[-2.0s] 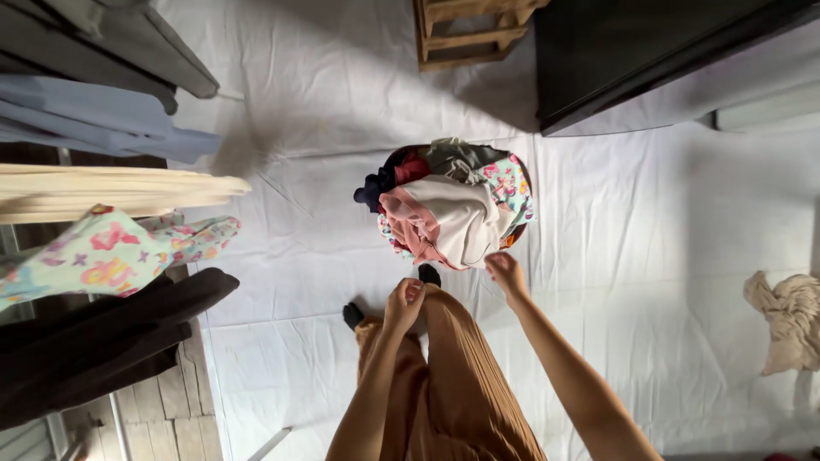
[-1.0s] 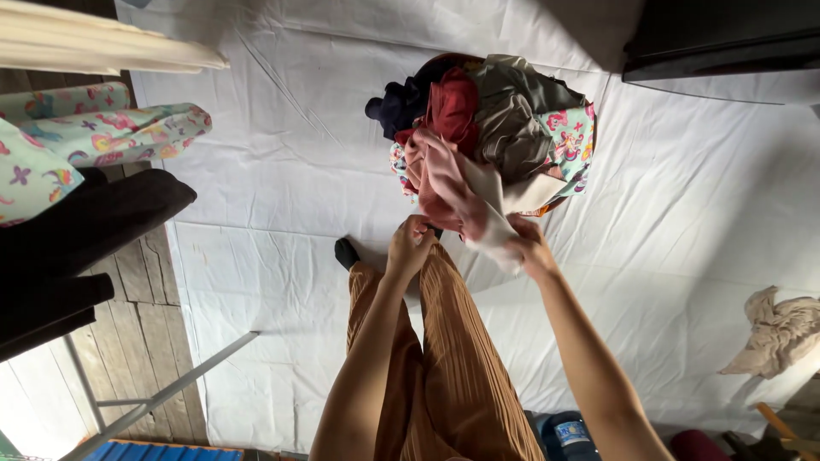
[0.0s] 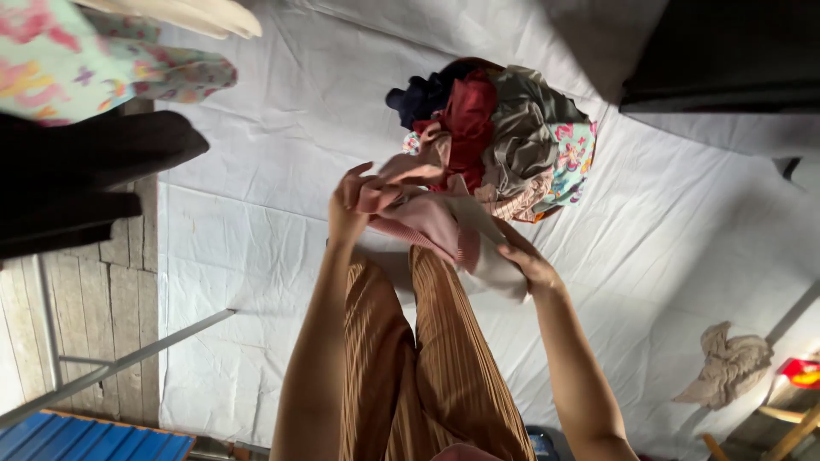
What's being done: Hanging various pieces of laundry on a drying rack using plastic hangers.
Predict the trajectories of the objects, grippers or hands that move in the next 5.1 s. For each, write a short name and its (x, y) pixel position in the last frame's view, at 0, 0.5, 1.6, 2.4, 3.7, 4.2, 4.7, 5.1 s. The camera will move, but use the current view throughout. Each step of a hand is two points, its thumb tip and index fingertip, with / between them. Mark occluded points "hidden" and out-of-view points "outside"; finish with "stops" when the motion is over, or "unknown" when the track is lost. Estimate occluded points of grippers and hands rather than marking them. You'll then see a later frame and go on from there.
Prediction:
pink and white long-sleeved sweater: (442, 224) (376, 258) outside outside outside outside outside outside
left hand: (374, 186)/(376, 171) (256, 326)/(262, 300) outside outside outside outside outside/(148, 458) outside
right hand: (496, 244)/(484, 215) (517, 254)/(524, 238) (177, 414)/(180, 416) outside (225, 348)/(226, 347) (150, 367)/(134, 377) (123, 448)/(125, 446) outside/(135, 452)

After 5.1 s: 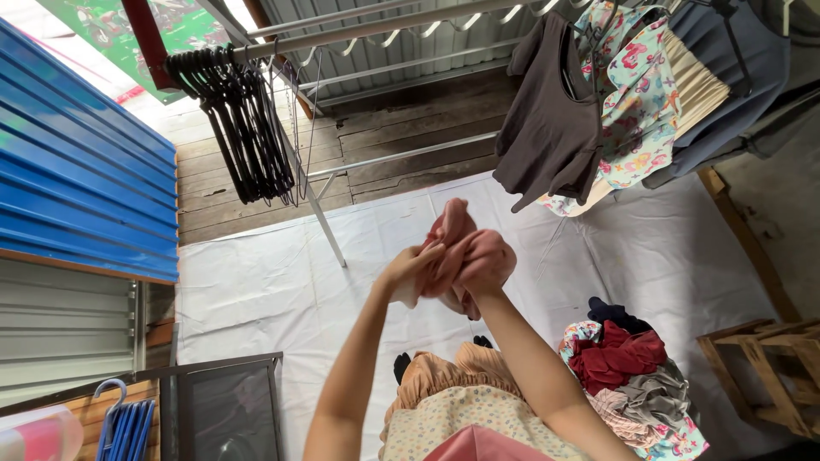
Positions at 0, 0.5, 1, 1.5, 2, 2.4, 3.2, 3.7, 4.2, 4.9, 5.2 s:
pink and white long-sleeved sweater: (461, 260) (463, 270) (438, 278) (417, 280) (458, 271) (423, 280) (451, 275) (445, 278) (432, 276) (447, 277) (444, 279)
left hand: (453, 253)/(437, 260) (438, 250)/(442, 242) (380, 246)/(387, 238) (314, 273)/(311, 260) (439, 256)/(446, 237) (379, 250)/(386, 222) (437, 232)/(440, 227) (468, 271)/(446, 273) (423, 252)/(424, 253) (446, 275)/(439, 266) (427, 250)/(438, 250)
right hand: (457, 241)/(460, 240) (464, 245)/(456, 236) (485, 262)/(492, 250) (505, 237)/(512, 219) (457, 266)/(465, 239) (464, 255)/(465, 248) (459, 228)/(464, 217) (446, 280)/(445, 277) (434, 283)/(433, 259) (441, 284)/(458, 270) (447, 283)/(449, 261)

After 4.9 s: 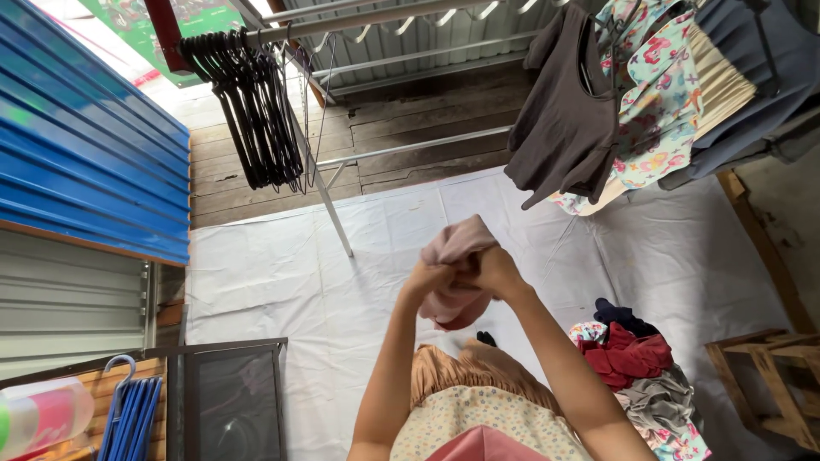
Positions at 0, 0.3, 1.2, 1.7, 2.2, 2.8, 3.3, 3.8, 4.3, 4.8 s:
pink and white long-sleeved sweater: (456, 269) (454, 271) (449, 275) (449, 282) (443, 268) (446, 272) (440, 273) (433, 262) (440, 244) (419, 258)
left hand: (456, 268)/(449, 258) (438, 241)/(448, 242) (433, 264)/(439, 249) (449, 256)/(438, 264) (467, 269)/(449, 264) (457, 253)/(457, 244) (444, 259)/(444, 254) (439, 256)/(431, 248) (391, 189)/(391, 192) (472, 234)/(463, 224)
right hand: (450, 276)/(467, 263) (457, 275)/(460, 254) (458, 278)/(465, 265) (469, 275)/(463, 270) (462, 283)/(473, 271) (459, 262)/(466, 249) (492, 250)/(490, 246) (532, 239)/(529, 241) (670, 300)/(655, 300) (530, 237)/(536, 237)

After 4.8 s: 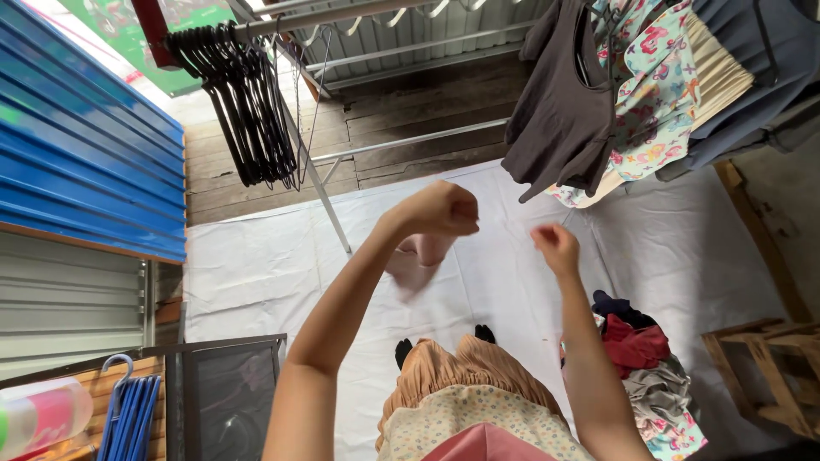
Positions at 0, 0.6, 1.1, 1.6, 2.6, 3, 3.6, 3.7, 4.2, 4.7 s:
pink and white long-sleeved sweater: (419, 256) (465, 282) (450, 249) (486, 252) (465, 264) (445, 256) (444, 267) (444, 270) (454, 267) (447, 260)
left hand: (472, 230)/(463, 221) (458, 253)/(449, 251) (433, 242)/(410, 200) (449, 214)/(479, 238) (466, 220)/(469, 217) (458, 226)/(435, 219) (436, 241)/(438, 246) (446, 242)/(435, 254) (454, 264)/(446, 267) (449, 247)/(442, 247)
right hand: (530, 231)/(536, 232) (475, 240)/(473, 232) (495, 232)/(497, 232) (506, 192)/(508, 201) (522, 229)/(517, 227) (458, 269)/(466, 265) (464, 259)/(459, 246) (466, 265)/(456, 260) (466, 262)/(467, 249) (465, 259)/(463, 256)

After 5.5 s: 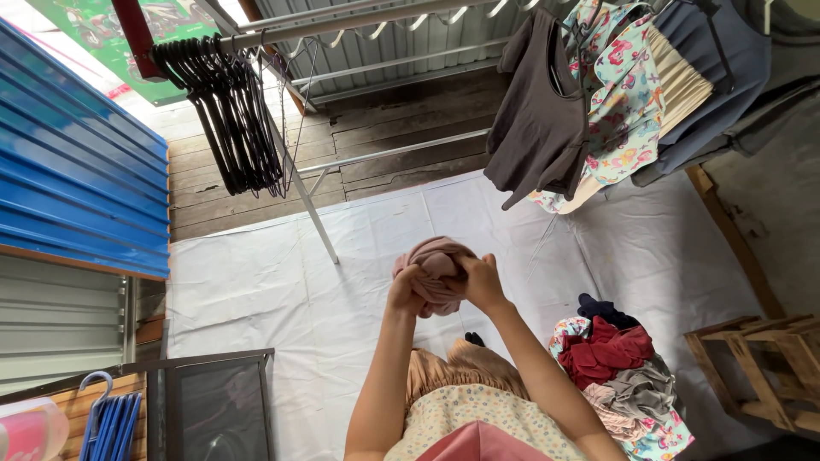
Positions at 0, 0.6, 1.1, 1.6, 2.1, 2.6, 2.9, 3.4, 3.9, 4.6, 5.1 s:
pink and white long-sleeved sweater: (436, 273) (431, 282) (427, 278) (429, 276) (427, 275) (428, 275) (428, 270) (444, 271) (437, 276) (435, 255) (390, 278)
left hand: (424, 267)/(417, 272) (452, 264)/(431, 268) (442, 283)/(422, 274) (438, 265)/(443, 261) (428, 254)/(431, 254) (454, 277)/(445, 272) (432, 259)/(432, 253) (439, 249)/(450, 240) (442, 256)/(451, 249) (347, 251)/(349, 264) (375, 261)/(383, 268)
right hand: (441, 281)/(453, 265) (459, 281)/(451, 278) (452, 288)/(459, 282) (448, 275)/(456, 255) (464, 262)/(463, 254) (466, 252)/(469, 245) (464, 266)/(470, 258) (475, 252)/(475, 249) (458, 263)/(472, 244) (602, 223)/(604, 230) (441, 275)/(453, 238)

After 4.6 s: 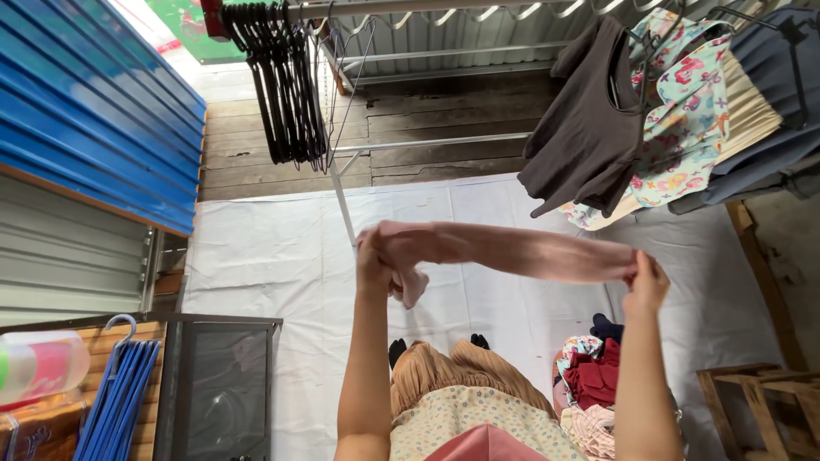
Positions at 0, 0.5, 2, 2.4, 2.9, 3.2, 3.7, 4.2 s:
pink and white long-sleeved sweater: (461, 250) (414, 265) (290, 244) (310, 246) (323, 256) (314, 247) (359, 232) (414, 232)
black plastic hanger: hidden hidden (324, 77) (328, 71) (340, 103) (365, 172) (464, 222) (484, 217)
left hand: (377, 230)/(376, 243) (402, 245)/(409, 253) (301, 241)/(307, 221) (294, 234)/(299, 209) (313, 241)/(323, 226) (319, 225)/(329, 217) (358, 194)/(362, 193) (421, 190)/(423, 204)
right hand: (638, 248)/(639, 255) (464, 271)/(482, 236) (323, 104)/(332, 90) (333, 92)/(340, 93) (343, 129)/(350, 140) (389, 192)/(392, 175) (485, 219)/(486, 214) (484, 205)/(484, 203)

